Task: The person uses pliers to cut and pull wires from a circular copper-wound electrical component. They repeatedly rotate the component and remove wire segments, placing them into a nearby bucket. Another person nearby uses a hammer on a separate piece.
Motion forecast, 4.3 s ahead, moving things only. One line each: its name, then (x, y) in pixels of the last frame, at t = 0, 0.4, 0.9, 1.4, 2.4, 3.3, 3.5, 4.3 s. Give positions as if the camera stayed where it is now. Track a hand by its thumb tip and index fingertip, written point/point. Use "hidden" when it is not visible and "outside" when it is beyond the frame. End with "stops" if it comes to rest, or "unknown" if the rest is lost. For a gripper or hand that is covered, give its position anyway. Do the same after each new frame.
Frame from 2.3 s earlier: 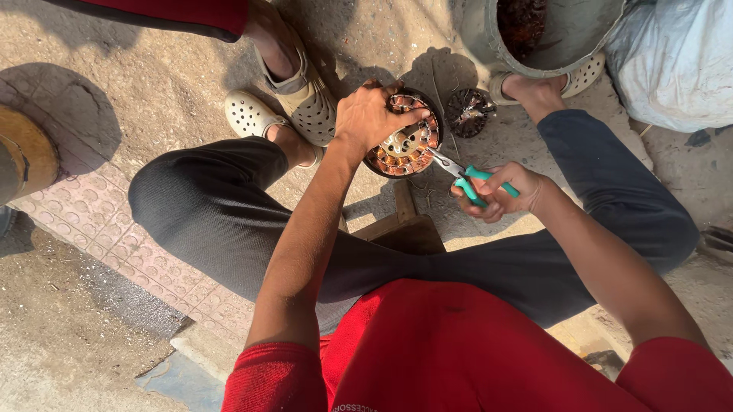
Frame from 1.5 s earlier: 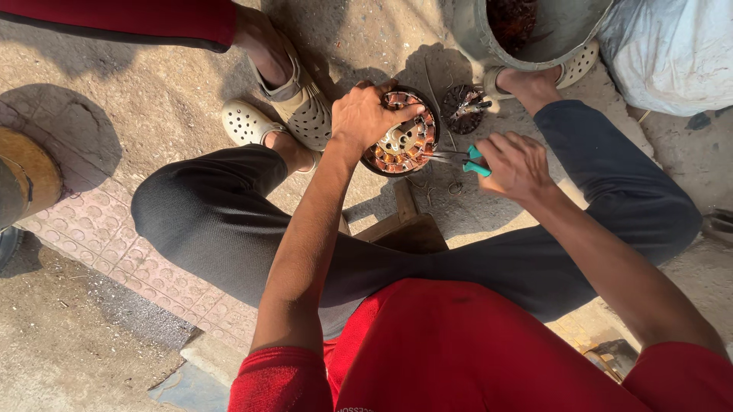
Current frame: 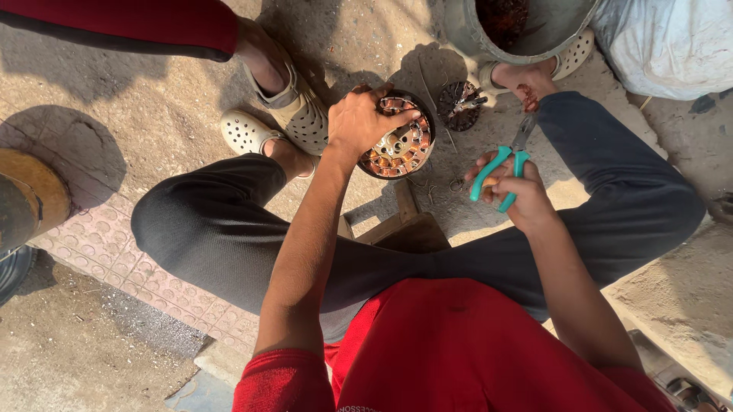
teal-handled pliers: (512, 156) (536, 71) (461, 195) (438, 200) (478, 187) (467, 159) (469, 154) (463, 166)
small copper wire segment: (528, 100) (577, 15) hidden hidden hidden hidden hidden hidden
right hand: (495, 184)/(480, 162) (511, 96)/(514, 71) (474, 223)/(444, 204) (461, 225)/(425, 214) (498, 206)/(487, 199) (462, 167)/(466, 159) (474, 161)/(482, 157) (454, 177)/(467, 180)

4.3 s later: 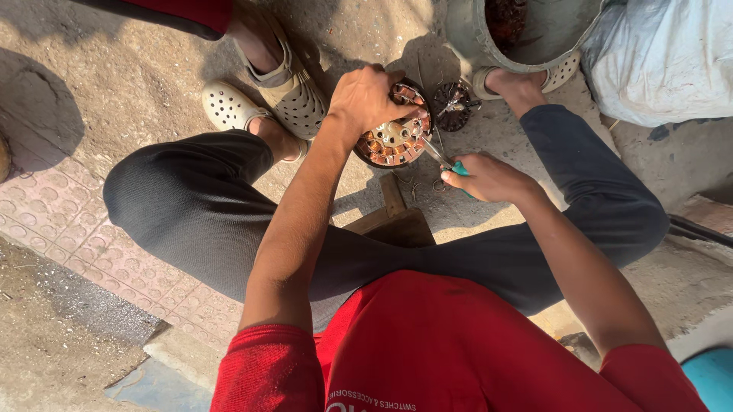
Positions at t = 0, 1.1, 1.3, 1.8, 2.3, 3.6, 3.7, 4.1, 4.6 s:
teal-handled pliers: (452, 167) (449, 158) (454, 166) (453, 171) (455, 167) (457, 134) (452, 137) (426, 188) (412, 195)
round copper-wound stator: (392, 126) (393, 127) (394, 128) (392, 129) (391, 123) (392, 111) (390, 110) (379, 127) (370, 141)
left hand: (425, 114)/(399, 83) (384, 95)/(355, 91) (383, 98)/(356, 91) (385, 99)/(356, 90) (403, 100)/(358, 83) (402, 83)/(358, 71) (402, 85)/(359, 71) (397, 106)/(361, 76) (409, 127)/(387, 87)
right hand: (444, 176)/(454, 181) (458, 173)/(469, 169) (460, 187)/(473, 177) (460, 184)/(447, 189) (464, 190)/(464, 170) (462, 141)/(459, 105) (454, 148)/(457, 124) (447, 206)/(419, 191) (424, 200)/(422, 218)

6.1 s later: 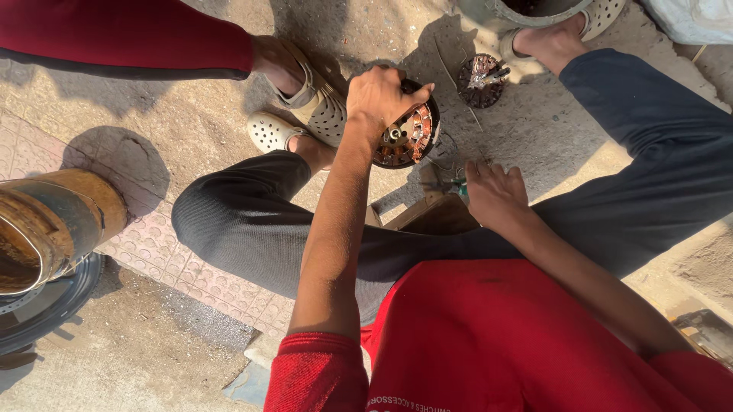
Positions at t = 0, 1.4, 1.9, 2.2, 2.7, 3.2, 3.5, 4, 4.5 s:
teal-handled pliers: (455, 187) (447, 163) (446, 168) (445, 170) (456, 171) (450, 152) (446, 155) stops
right hand: (480, 193)/(473, 166) (455, 178)/(460, 168) (444, 177)/(444, 156) (441, 176)/(442, 162) (469, 183)/(447, 188) (464, 176)/(463, 144) (452, 187)/(457, 142) (459, 179)/(450, 150) (452, 176)/(449, 149)

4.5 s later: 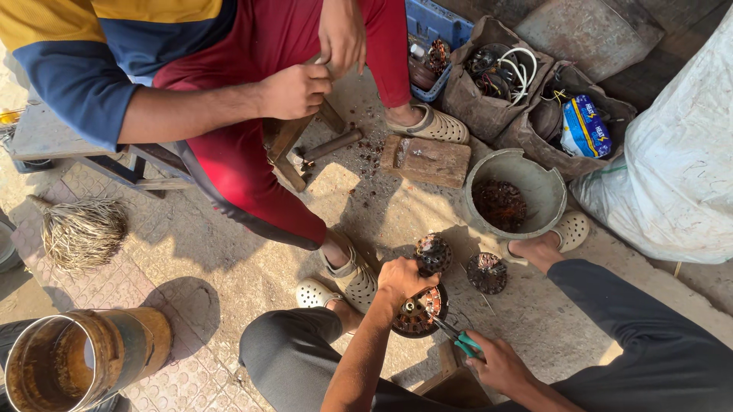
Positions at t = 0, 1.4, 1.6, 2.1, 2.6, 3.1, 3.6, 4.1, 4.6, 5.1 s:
teal-handled pliers: (459, 338) (448, 339) (451, 338) (457, 341) (460, 336) (470, 321) (473, 328) (470, 333) (458, 329) (457, 328)
left hand: (439, 277)/(419, 279) (439, 277)/(414, 279) (441, 276)/(416, 277) (439, 274)/(415, 277) (442, 274)/(415, 276) (440, 276)/(421, 274) (434, 277)/(418, 274) (434, 274)/(418, 265) (434, 274)/(415, 272) (440, 270)/(419, 259)
right hand: (470, 359)/(466, 333) (478, 324)/(465, 299) (464, 343)/(452, 314) (470, 350)/(452, 316) (483, 360)/(455, 324) (502, 331)/(463, 306) (496, 329)/(480, 298) (518, 236)/(519, 216) (465, 320)/(472, 302) (454, 332)/(466, 312)

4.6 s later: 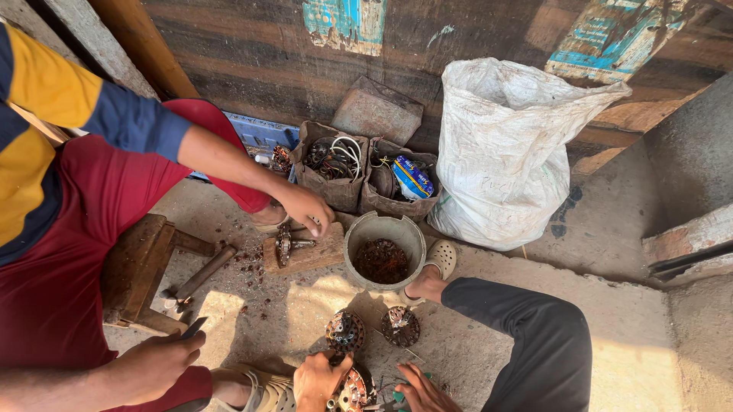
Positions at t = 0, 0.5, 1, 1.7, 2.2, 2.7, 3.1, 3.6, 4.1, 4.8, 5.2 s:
teal-handled pliers: (395, 401) (395, 400) (402, 390) (408, 393) (381, 405) (389, 399) (364, 401) outside hidden hidden (379, 407)
round copper-wound stator: (346, 390) (345, 391) (351, 386) (353, 390) (348, 390) (346, 387) (348, 387) (349, 400) (346, 370) (347, 380) (349, 399)
left hand: (351, 358)/(335, 365) (355, 351)/(333, 350) (359, 341)/(332, 358) (360, 341)/(330, 346) (355, 352)/(332, 350) (352, 354)/(332, 354) (351, 356)/(334, 356) (354, 353)/(330, 367) (353, 352)/(335, 340) (344, 348)/(326, 347) (340, 345)/(329, 359)
right hand: (397, 388)/(396, 366) (394, 407)/(396, 378) (424, 400)/(395, 366) (428, 408)/(408, 375) (407, 286)/(404, 275) (411, 280)/(412, 282) (410, 282)/(411, 283) (402, 292)/(407, 291) (403, 285)/(412, 285) stops

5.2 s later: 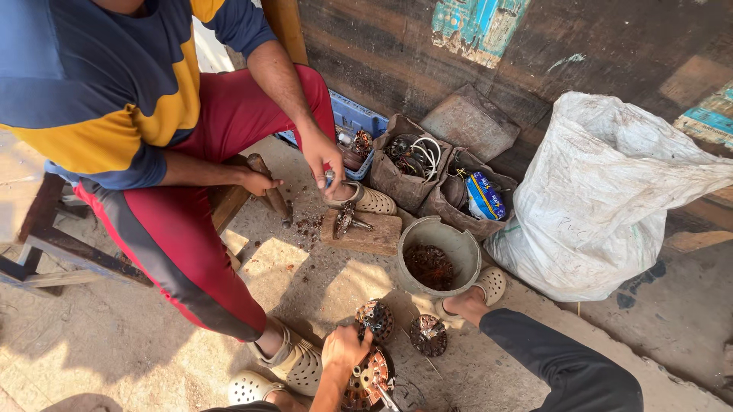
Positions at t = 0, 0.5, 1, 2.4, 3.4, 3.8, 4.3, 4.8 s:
teal-handled pliers: (388, 401) (396, 408) (402, 408) outside (456, 316) (441, 378) outside outside
small copper wire segment: hidden hidden hidden (398, 405) (455, 279) hidden hidden hidden
left hand: (371, 329)/(356, 338) (371, 327)/(357, 337) (371, 328)/(358, 333) (353, 352)/(345, 363) (348, 349)/(339, 359) (350, 349)/(341, 356) stops
right hand: (441, 295)/(449, 301) (436, 292)/(446, 301) (423, 336)/(434, 343) outside (451, 324)/(447, 322) (443, 390)/(432, 389) outside outside

